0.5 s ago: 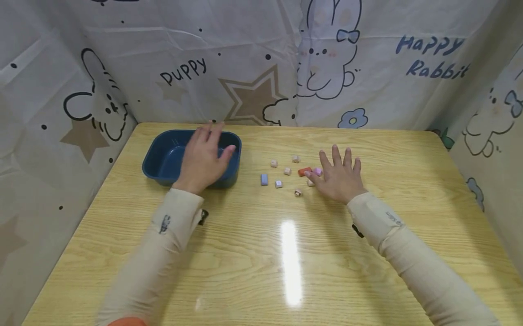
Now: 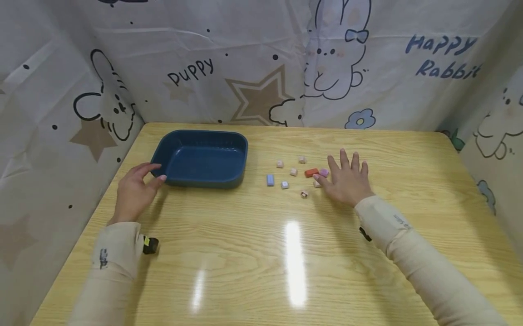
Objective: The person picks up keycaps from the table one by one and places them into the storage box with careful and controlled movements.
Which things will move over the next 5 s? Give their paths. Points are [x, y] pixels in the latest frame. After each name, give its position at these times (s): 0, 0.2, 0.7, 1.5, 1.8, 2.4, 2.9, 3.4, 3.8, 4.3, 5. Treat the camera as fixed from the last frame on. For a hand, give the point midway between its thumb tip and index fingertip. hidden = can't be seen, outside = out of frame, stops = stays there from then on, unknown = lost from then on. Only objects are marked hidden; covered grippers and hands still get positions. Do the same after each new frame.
long red keycap: [311, 172] [311, 172] [311, 172] [305, 169] [264, 150] [214, 155] [221, 173] stops
blue keycap: [270, 179] [270, 179] [270, 179] [270, 179] [270, 179] [270, 179] [270, 179] [270, 179] [269, 179] [267, 179] [267, 162]
right hand: [315, 165] [317, 170] [307, 170] [299, 168] [261, 154] [214, 155] [232, 147] [262, 164] [265, 180] [265, 180] [265, 164]

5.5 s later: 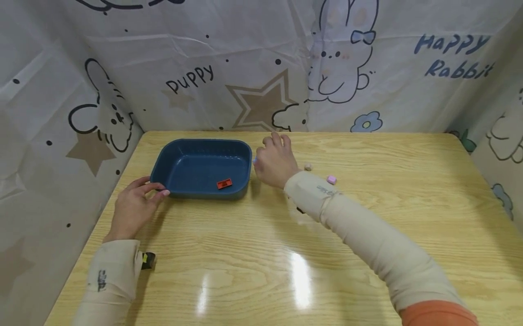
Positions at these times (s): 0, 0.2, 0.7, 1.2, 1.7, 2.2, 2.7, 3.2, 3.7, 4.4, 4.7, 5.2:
blue keycap: [255, 161] [246, 160] [232, 162] [225, 164] [231, 169] [237, 173] [242, 177] stops
right hand: [254, 161] [246, 161] [232, 162] [226, 163] [222, 164] [238, 161] [273, 160] [320, 165] [326, 180] stops

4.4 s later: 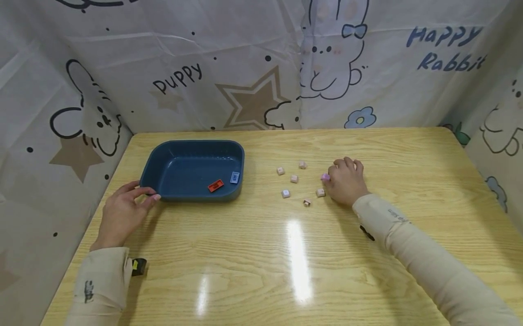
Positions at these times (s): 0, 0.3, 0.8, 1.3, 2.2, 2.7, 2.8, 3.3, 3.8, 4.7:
pink-purple keycap: [325, 177] [325, 176] [325, 176] [310, 168] [254, 163] [229, 166] [226, 167] [226, 176] stops
right hand: [320, 179] [319, 179] [318, 176] [303, 169] [251, 163] [227, 167] [224, 168] [218, 168] [247, 162] [299, 167]

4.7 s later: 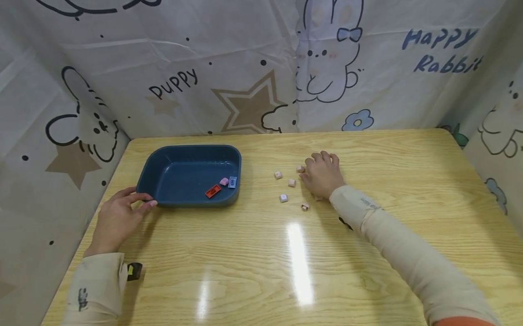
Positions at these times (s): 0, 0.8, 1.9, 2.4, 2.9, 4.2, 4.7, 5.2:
small cream keycap: [300, 168] [298, 169] [268, 165] [235, 168] [225, 169] stops
right hand: [296, 170] [293, 170] [265, 164] [235, 168] [227, 171] [274, 179] [277, 192] [278, 195]

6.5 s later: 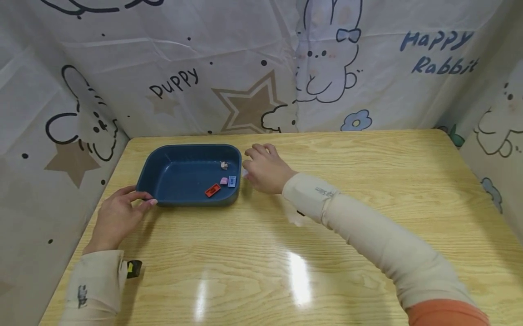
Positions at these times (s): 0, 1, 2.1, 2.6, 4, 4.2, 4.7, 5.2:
small pale lavender keycap: [245, 173] [222, 182] [227, 193] stops
small cream keycap: hidden hidden [305, 205] [305, 205] [302, 204] [293, 197] [243, 175] [221, 176]
right hand: [242, 173] [218, 175] [272, 173] [296, 192] [295, 206] [286, 198] [239, 177] [217, 176]

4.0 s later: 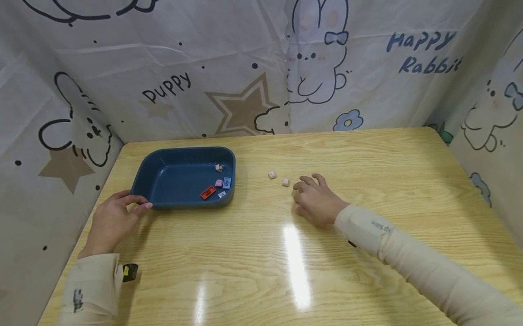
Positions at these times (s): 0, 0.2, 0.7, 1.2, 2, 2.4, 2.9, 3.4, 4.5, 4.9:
small cream keycap: [297, 204] [287, 197] [237, 177] [215, 178] [225, 190] stops
small cream keycap: hidden hidden hidden hidden hidden [312, 195] [312, 195] [311, 194] [264, 172] [223, 176]
right hand: [290, 206] [280, 198] [233, 179] [211, 178] [239, 170] [270, 168] [303, 179] [303, 192] [258, 175] [219, 176]

